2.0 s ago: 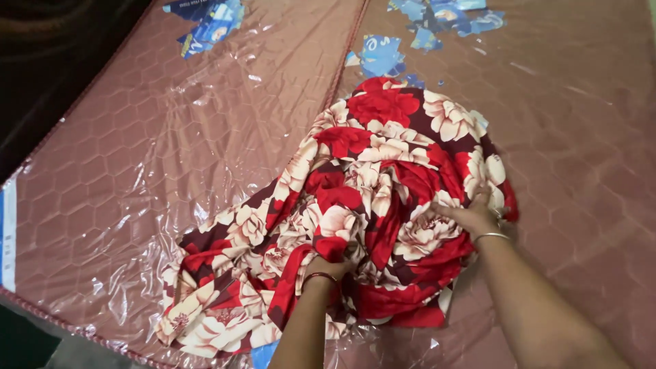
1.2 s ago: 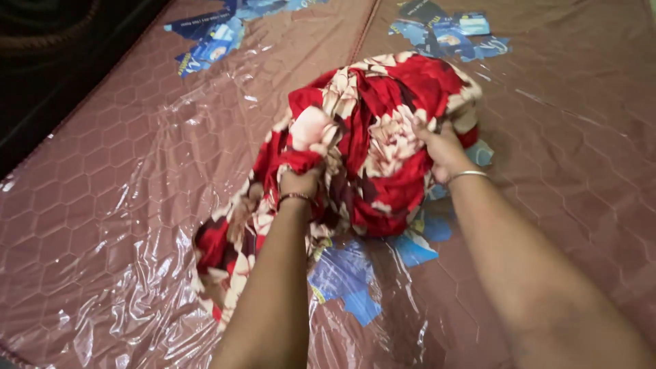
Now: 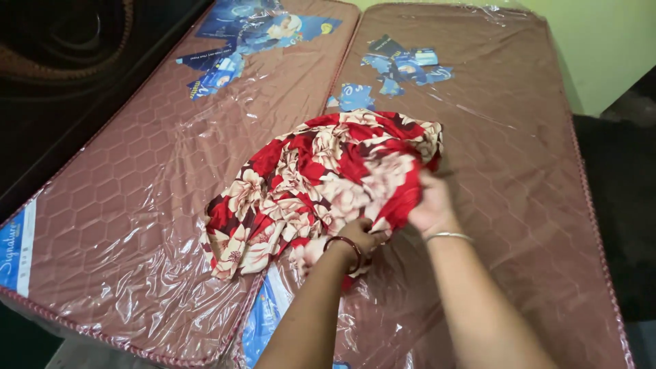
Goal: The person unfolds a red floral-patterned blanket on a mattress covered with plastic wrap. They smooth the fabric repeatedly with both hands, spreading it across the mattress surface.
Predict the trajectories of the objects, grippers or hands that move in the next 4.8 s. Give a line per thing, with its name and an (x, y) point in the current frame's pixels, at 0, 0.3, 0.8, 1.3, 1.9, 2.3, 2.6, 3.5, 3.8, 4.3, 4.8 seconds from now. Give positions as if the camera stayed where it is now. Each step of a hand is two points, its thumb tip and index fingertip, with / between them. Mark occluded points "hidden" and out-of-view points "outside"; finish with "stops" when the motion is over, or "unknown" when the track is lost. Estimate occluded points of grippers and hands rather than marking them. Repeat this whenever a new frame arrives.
red floral blanket: (328, 190) (332, 197) (338, 198) (356, 214) (358, 218) (350, 221) (335, 215) (336, 217) (341, 230) (350, 233) (355, 219)
left hand: (388, 236)/(376, 225) (402, 260)/(391, 259) (375, 199)/(366, 202) (385, 262)/(374, 262) (367, 177)/(359, 171) (347, 134)/(346, 130) (330, 111)/(326, 110) (306, 108)/(321, 121) (288, 136)/(294, 146) (325, 143)/(324, 161) (438, 203)/(442, 205)
right hand: (415, 171)/(402, 159) (432, 198)/(423, 187) (387, 239)/(372, 231) (416, 221)/(417, 215) (399, 193)/(403, 173) (402, 193)/(408, 196) (361, 215)/(362, 205) (418, 250)/(426, 251) (464, 282)/(474, 290) (495, 251)/(488, 255) (457, 200)/(461, 187)

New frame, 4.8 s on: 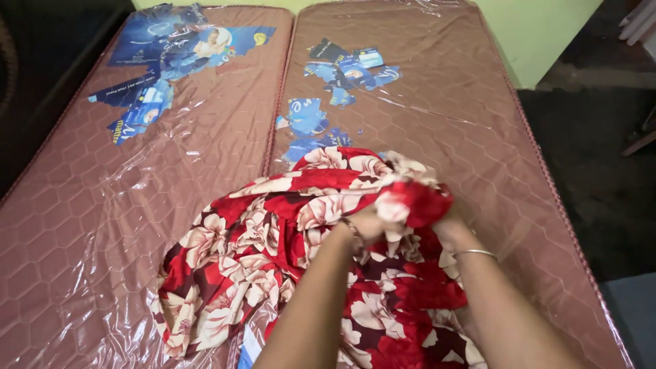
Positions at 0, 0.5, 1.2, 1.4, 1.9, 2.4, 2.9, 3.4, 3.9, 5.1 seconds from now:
red floral blanket: (318, 251) (319, 257) (334, 261) (331, 253) (318, 204) (315, 201) (311, 207) (330, 203) (339, 211) (360, 210)
left hand: (398, 215)/(401, 213) (341, 210)/(330, 197) (341, 158)/(340, 161) (339, 193)/(339, 171) (247, 111)/(242, 111) (303, 218)/(284, 206) (331, 258)/(300, 234) (308, 264)/(290, 255) (322, 271)/(312, 261) (298, 263)/(302, 264)
right hand: (414, 205)/(413, 190) (368, 292)/(359, 279) (395, 183)/(397, 183) (393, 198)/(388, 192) (418, 105)/(419, 81) (392, 249)/(397, 224) (438, 264)/(433, 246) (464, 246)/(478, 211) (389, 277)/(386, 279) (332, 297)/(331, 295)

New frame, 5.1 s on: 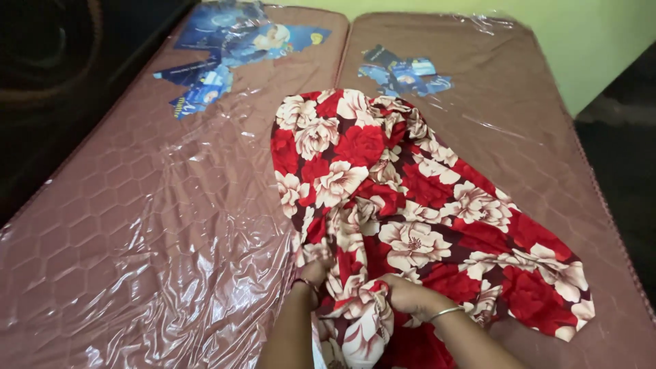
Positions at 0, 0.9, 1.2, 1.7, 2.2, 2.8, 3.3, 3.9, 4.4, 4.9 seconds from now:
red floral blanket: (405, 220) (378, 228) (366, 212) (345, 187) (353, 195) (334, 207) (307, 200) (324, 205) (322, 195) (309, 202)
left hand: (332, 259)/(335, 261) (198, 222)/(210, 226) (76, 192)/(92, 195) (132, 167)/(129, 163) (248, 210)/(240, 202) (100, 189)/(120, 186) outside (227, 246)/(232, 232) (208, 184)/(220, 182) (162, 221)/(143, 214)
right hand: (368, 296)/(365, 295) (287, 265)/(288, 241) (318, 264)/(310, 255) (251, 194)/(250, 199) (239, 175)/(240, 188) (232, 236)/(238, 243) (275, 240)/(273, 233) (209, 231)/(205, 233) (249, 256)/(263, 235) (298, 269)/(297, 273)

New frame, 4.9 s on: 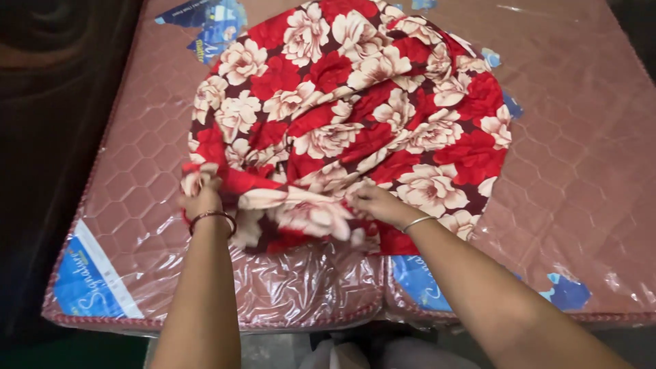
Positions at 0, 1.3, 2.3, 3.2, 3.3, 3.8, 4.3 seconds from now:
red floral blanket: (348, 133) (360, 126) (382, 122) (380, 112) (383, 115) (410, 110) (398, 128)
left hand: (217, 178)/(197, 177) (448, 198)/(430, 161) (475, 166)/(457, 140) (505, 169)/(487, 143) (507, 167)/(490, 146) (504, 151)/(487, 129) (462, 136)/(445, 125)
right hand: (351, 198)/(350, 202) (478, 174)/(485, 155) (510, 152)/(524, 136) (573, 157)/(573, 143) (582, 159)/(583, 146) (516, 127)/(516, 117) (509, 131)/(520, 113)

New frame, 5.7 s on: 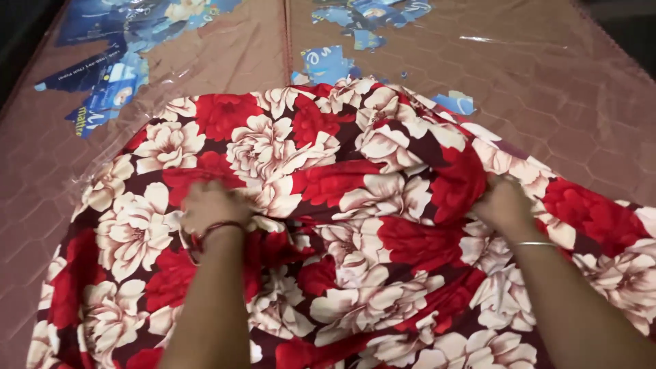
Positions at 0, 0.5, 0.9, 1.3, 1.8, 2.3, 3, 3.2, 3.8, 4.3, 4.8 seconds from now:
red floral blanket: (328, 246) (326, 252) (318, 251) (327, 233) (320, 224) (326, 231) (314, 230) (315, 229) (319, 216) (322, 218) (332, 214)
left hand: (246, 195)/(219, 193) (295, 177)/(288, 165) (175, 155)/(179, 155) (95, 188)/(113, 183) (295, 187)/(260, 127) (266, 137)/(264, 126) (169, 184)/(153, 185) (171, 163)/(159, 163) (320, 157)/(310, 124) (225, 111)/(219, 116) (296, 125)/(265, 92)
right hand: (470, 204)/(481, 181) (382, 183)/(381, 148) (409, 177)/(396, 156) (545, 136)/(558, 127) (428, 149)/(434, 138) (391, 157)/(396, 130) (479, 174)/(485, 168) (564, 179)/(573, 175) (400, 176)/(397, 148) (504, 146)/(501, 146) (464, 149)/(465, 125)

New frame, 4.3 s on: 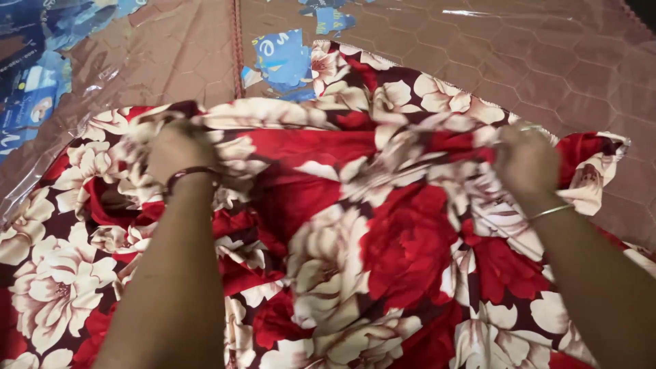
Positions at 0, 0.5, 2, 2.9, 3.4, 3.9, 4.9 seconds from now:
red floral blanket: (313, 231) (322, 227) (326, 233) (325, 240) (327, 233) (326, 231) (321, 233)
left hand: (199, 120)/(193, 125) (279, 132)/(242, 97) (269, 127)/(234, 83) (233, 231)/(211, 227) (251, 187)/(244, 182) (370, 204)/(345, 197) (242, 185)/(213, 194)
right hand: (506, 143)/(503, 143) (463, 150)/(463, 122) (535, 149)/(547, 136) (404, 159)/(407, 137) (409, 142)/(432, 125) (371, 229)/(384, 229) (357, 186)/(361, 148)

